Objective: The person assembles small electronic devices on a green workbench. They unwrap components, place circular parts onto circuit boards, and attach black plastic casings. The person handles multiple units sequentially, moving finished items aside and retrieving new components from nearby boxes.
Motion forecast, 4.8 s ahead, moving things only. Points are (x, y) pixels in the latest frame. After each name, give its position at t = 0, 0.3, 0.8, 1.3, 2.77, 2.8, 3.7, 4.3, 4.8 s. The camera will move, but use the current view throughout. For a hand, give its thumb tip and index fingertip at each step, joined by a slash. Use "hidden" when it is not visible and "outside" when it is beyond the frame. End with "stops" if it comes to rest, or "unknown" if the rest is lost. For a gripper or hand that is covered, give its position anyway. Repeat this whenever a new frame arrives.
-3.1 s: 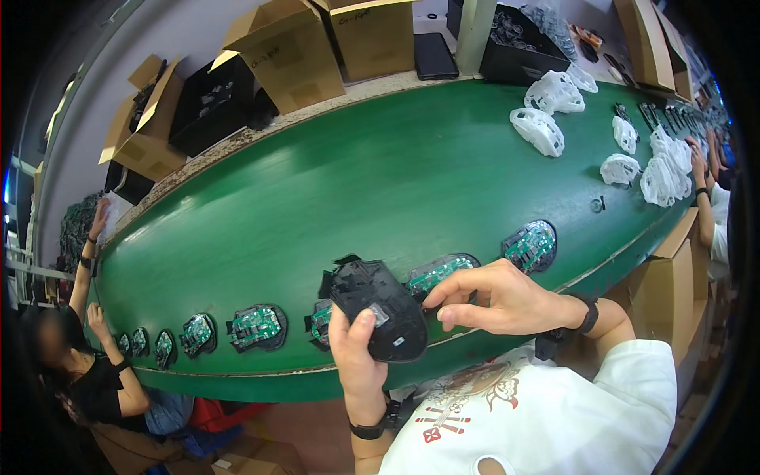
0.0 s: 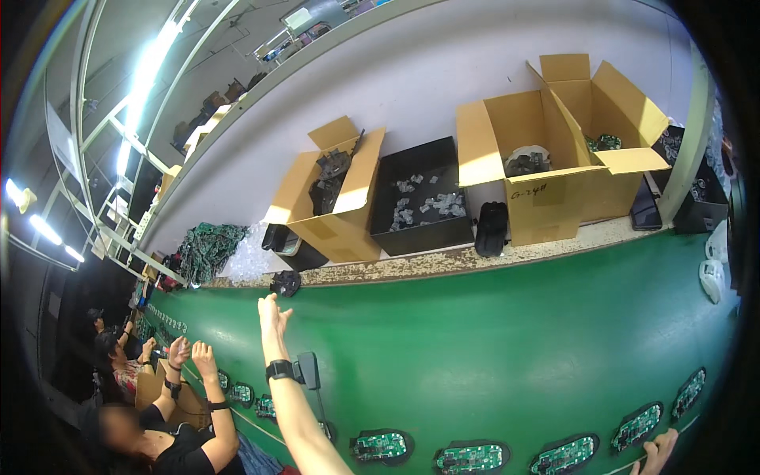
mouse base with green circuit board: (689, 393) (689, 393) (689, 393) (689, 393) (663, 395) (662, 398) (638, 426) stops
mouse base with green circuit board: (564, 456) (564, 456) (564, 456) (564, 456) (540, 405) (540, 401) (547, 403) stops
round scroll wheel: hidden hidden hidden hidden (671, 408) (670, 410) (688, 374) (639, 414) (630, 414)
left hand: (274, 292)/(264, 292) (276, 330)/(263, 305) unknown

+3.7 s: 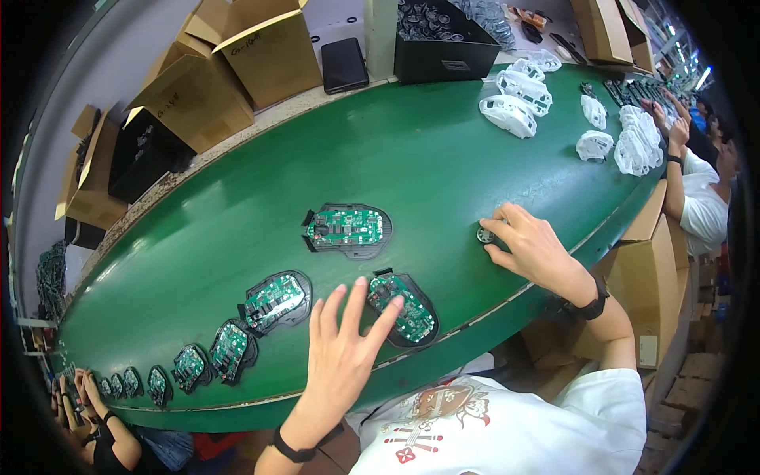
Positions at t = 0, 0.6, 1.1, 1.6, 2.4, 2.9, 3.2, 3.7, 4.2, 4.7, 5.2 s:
mouse base with green circuit board: (401, 309) (397, 310) (395, 310) (393, 306) (392, 301) (393, 306) (395, 306) (399, 305) (417, 303) (474, 168) (486, 138)
round scroll wheel: (487, 234) (396, 293) (382, 294) (379, 296) (374, 299) (374, 299) (374, 299) (374, 299) (392, 297) (458, 151) (474, 120)
left hand: (375, 337)/(401, 304) (394, 352)/(401, 309) (392, 349)/(403, 313) (385, 347)/(404, 311) (378, 345)/(403, 308) (374, 353)/(404, 317) (376, 355)/(407, 318) (377, 356)/(407, 321) (355, 360)/(355, 309) (296, 360)/(283, 317) (279, 367)/(267, 335)
right hand: (494, 246)/(484, 225) (411, 305)/(419, 293) (398, 306)/(418, 291) (412, 303)/(388, 276) (432, 304)/(412, 283) (428, 330)/(427, 317) (425, 326)/(426, 318) (441, 333)/(429, 319) (434, 337)/(436, 315) (470, 204)/(478, 187) (488, 165)/(493, 156)

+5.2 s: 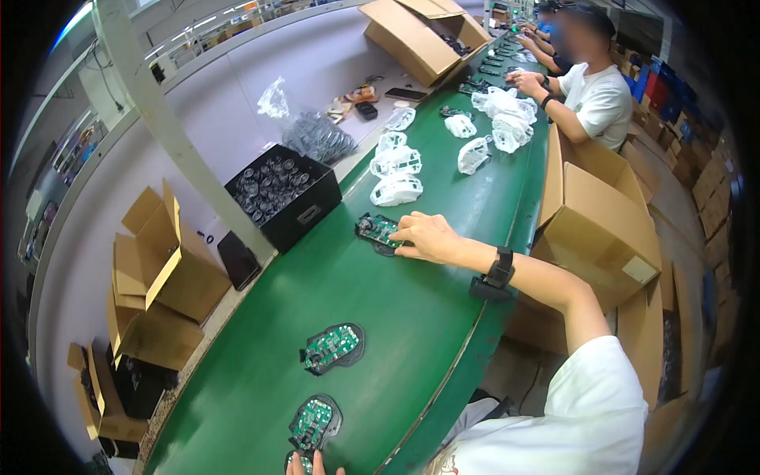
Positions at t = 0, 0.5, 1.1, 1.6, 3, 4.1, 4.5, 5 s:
mouse base with green circuit board: (332, 348) (332, 348) (332, 348) (332, 348) (332, 348) (345, 321) (316, 333) (333, 372)
mouse base with green circuit board: (313, 423) (313, 423) (313, 423) (313, 423) (313, 423) (261, 410) (266, 403) (266, 403)
left hand: (341, 472)/(317, 455) outside outside outside outside (265, 433)/(248, 403) (318, 404)/(297, 371) (342, 410)/(332, 379)
right hand: (398, 249)/(398, 238) (490, 164)/(492, 154) (473, 138)/(482, 130) (475, 150)/(486, 146) (364, 306)/(362, 287) (382, 307)/(351, 302) (348, 339)/(324, 322) (394, 319)/(370, 314)

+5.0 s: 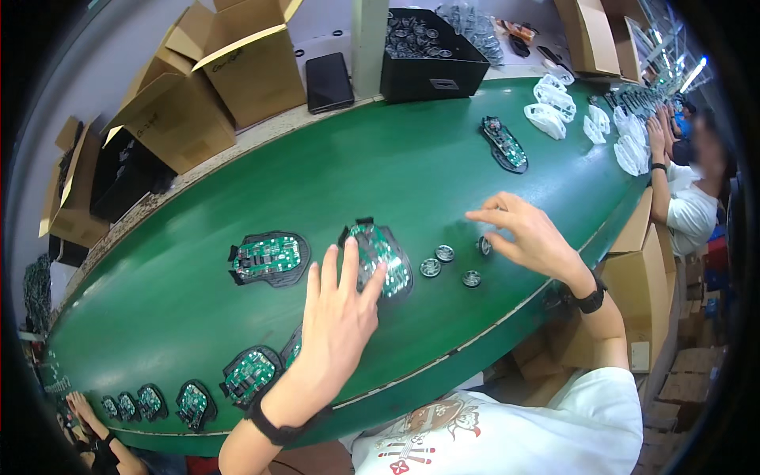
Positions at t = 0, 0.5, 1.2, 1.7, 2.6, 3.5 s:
mouse base with green circuit board: (380, 258) (405, 312) (406, 318) (408, 316) (416, 314) (415, 317)
round scroll wheel: (484, 245) (482, 247) (380, 296) (388, 295) (399, 302) (399, 302)
left hand: (366, 307)/(382, 265) (391, 360)/(410, 321) (389, 356)/(406, 324) (388, 356)/(412, 321) (387, 355)/(415, 321) (382, 361)/(418, 327)
right hand: (489, 240)/(470, 218) (489, 262)/(481, 236) (407, 319)/(396, 292) (428, 318)/(397, 288) (448, 318)/(431, 296) (437, 345)/(440, 335)

